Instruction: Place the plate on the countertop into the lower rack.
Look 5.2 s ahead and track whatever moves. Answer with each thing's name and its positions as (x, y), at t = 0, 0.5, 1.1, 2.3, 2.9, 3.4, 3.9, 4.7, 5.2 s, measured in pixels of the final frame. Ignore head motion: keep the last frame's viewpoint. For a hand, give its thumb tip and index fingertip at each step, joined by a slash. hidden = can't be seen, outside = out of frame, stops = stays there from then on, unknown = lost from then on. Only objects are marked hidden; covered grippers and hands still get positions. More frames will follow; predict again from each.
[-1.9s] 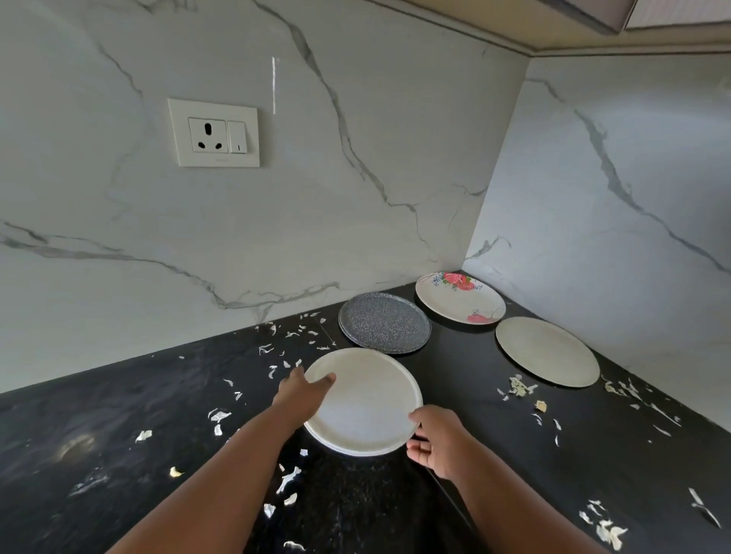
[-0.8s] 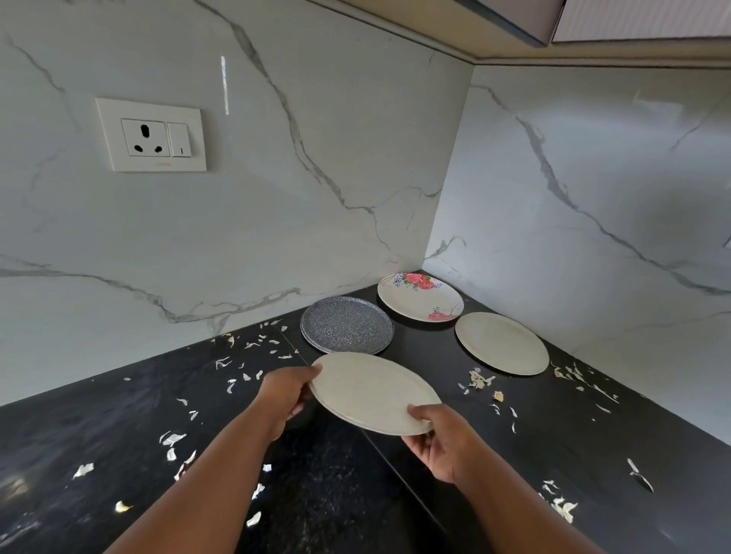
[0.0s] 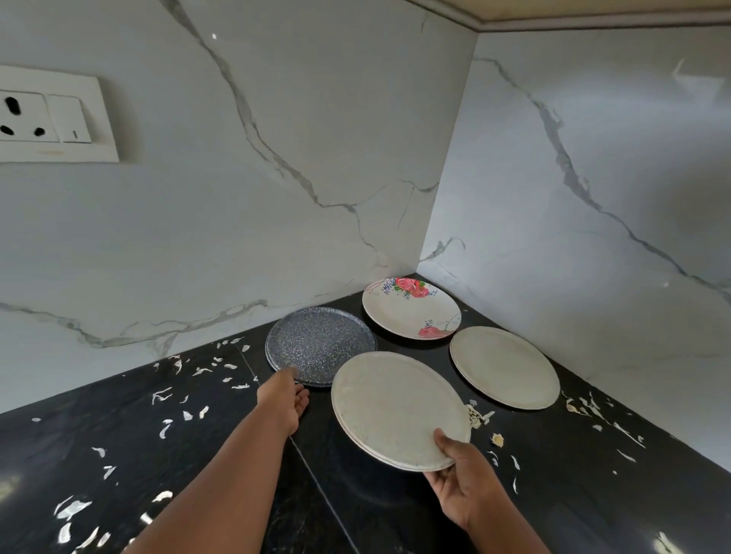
off-white rimmed plate: (400, 410) (405, 393) (460, 436) hidden hidden hidden hidden hidden hidden
dark gray speckled plate: (320, 345) (324, 340) (336, 359) hidden hidden hidden hidden hidden hidden
left hand: (296, 369)/(298, 378) (303, 364)/(298, 364) (311, 400)/(301, 389) unknown
right hand: (426, 439)/(432, 435) (430, 417)/(435, 418) (497, 480)/(510, 476) unknown

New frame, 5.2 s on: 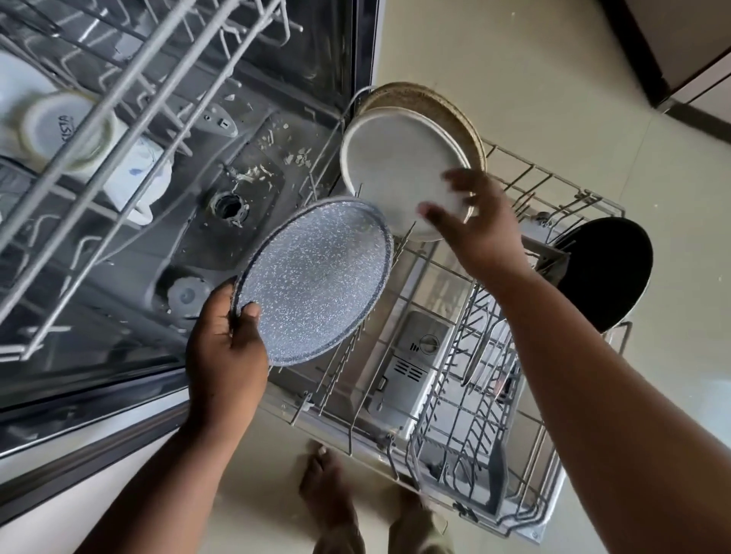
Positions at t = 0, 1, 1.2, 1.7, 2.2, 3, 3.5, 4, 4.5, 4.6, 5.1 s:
dark gray speckled plate: (313, 281) (386, 206) (378, 207) (385, 208) stops
left hand: (254, 303)/(247, 282) (340, 318)/(302, 270) (346, 318)/(309, 270) (367, 348)/(325, 301) (297, 549)/(217, 468) unknown
right hand: (419, 207)/(444, 177) (429, 212)/(427, 203) (419, 212)/(419, 208) (435, 255)/(475, 207) (324, 549)/(298, 433) unknown

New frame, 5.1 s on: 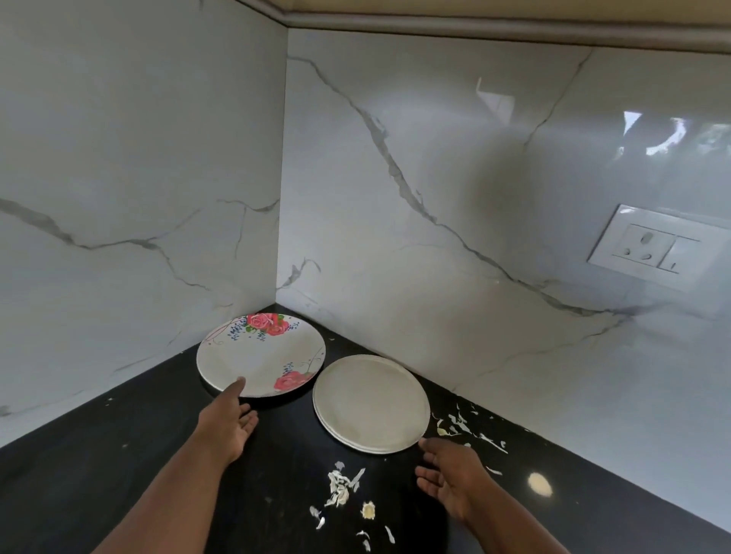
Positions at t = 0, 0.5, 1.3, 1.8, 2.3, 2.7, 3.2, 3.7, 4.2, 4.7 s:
cream rimmed plate: (371, 403) (364, 395) (416, 422) (670, 538) hidden hidden hidden hidden hidden hidden
white plate with pink roses: (260, 354) (263, 353) (271, 367) (430, 420) outside hidden hidden hidden hidden hidden
left hand: (247, 380)/(232, 398) (254, 390)/(249, 395) (267, 428)/(251, 399) (407, 488)/(394, 446) outside unknown
right hand: (415, 450)/(422, 450) (402, 409)/(404, 420) (457, 451)/(454, 434) outside unknown

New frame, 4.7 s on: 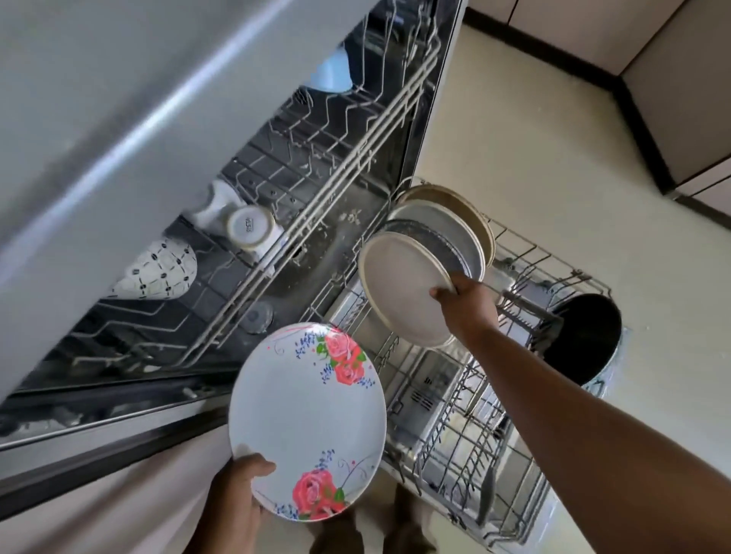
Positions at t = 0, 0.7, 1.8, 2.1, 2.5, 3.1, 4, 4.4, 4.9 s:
cream rimmed plate: (409, 288) (396, 284) (363, 314) (376, 320) (373, 326) (365, 331) stops
white plate with pink roses: (307, 421) (302, 412) (307, 419) (305, 426) (302, 445) (295, 453) (303, 472) (321, 467) (310, 398)
left hand: (277, 458)/(284, 439) (277, 457)/(281, 422) (278, 466)/(281, 435) (276, 473)/(281, 439) (270, 491)/(276, 457) (264, 498)/(270, 469) (262, 463)/(256, 455) (256, 411)/(293, 403) (267, 358)/(291, 354)
right hand: (433, 287)/(435, 278) (427, 294)/(428, 281) (396, 335)/(381, 312) (409, 361)/(411, 343) (390, 364)/(417, 355) (385, 379)/(398, 349) (370, 471)/(346, 455) (357, 537)/(323, 464) (339, 460)/(311, 403)

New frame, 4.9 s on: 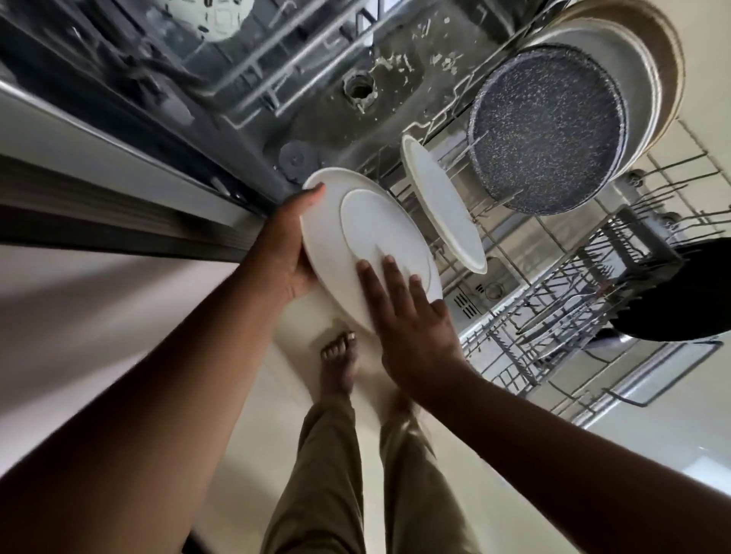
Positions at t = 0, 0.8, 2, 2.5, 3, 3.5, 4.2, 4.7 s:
tan speckled plate: (640, 34) (640, 34) (640, 34) (640, 34) (640, 34) outside outside hidden
off-white rimmed plate: (605, 59) (605, 59) (605, 59) (605, 59) (605, 59) (541, 8) outside hidden
dark gray speckled plate: (547, 130) (547, 130) (547, 130) (547, 130) (547, 130) (497, 50) outside hidden
cream rimmed plate: (443, 204) (443, 204) (443, 204) (443, 204) (443, 204) (395, 123) (332, 58) hidden
white plate with pink roses: (371, 249) (385, 254) (397, 253) (397, 253) (397, 253) (349, 175) (265, 75) hidden
wire dishwasher rack with cutlery basket: (531, 251) (531, 251) (531, 251) (531, 251) (528, 244) (477, 187) (404, 89) (355, 56)
left hand: (321, 189)/(348, 197) (343, 173)/(330, 198) (549, 392)/(522, 392) (605, 346)/(627, 275) (606, 323)/(622, 254) (569, 294)/(551, 217) (488, 226)/(466, 158) (433, 201)/(411, 141)
right hand: (385, 332)/(368, 258) (385, 325)/(395, 255) (527, 353)/(538, 325) (645, 367)/(726, 364) (730, 366)/(676, 344) (636, 281)/(586, 273) (526, 159)/(510, 167) (437, 68)/(451, 90)

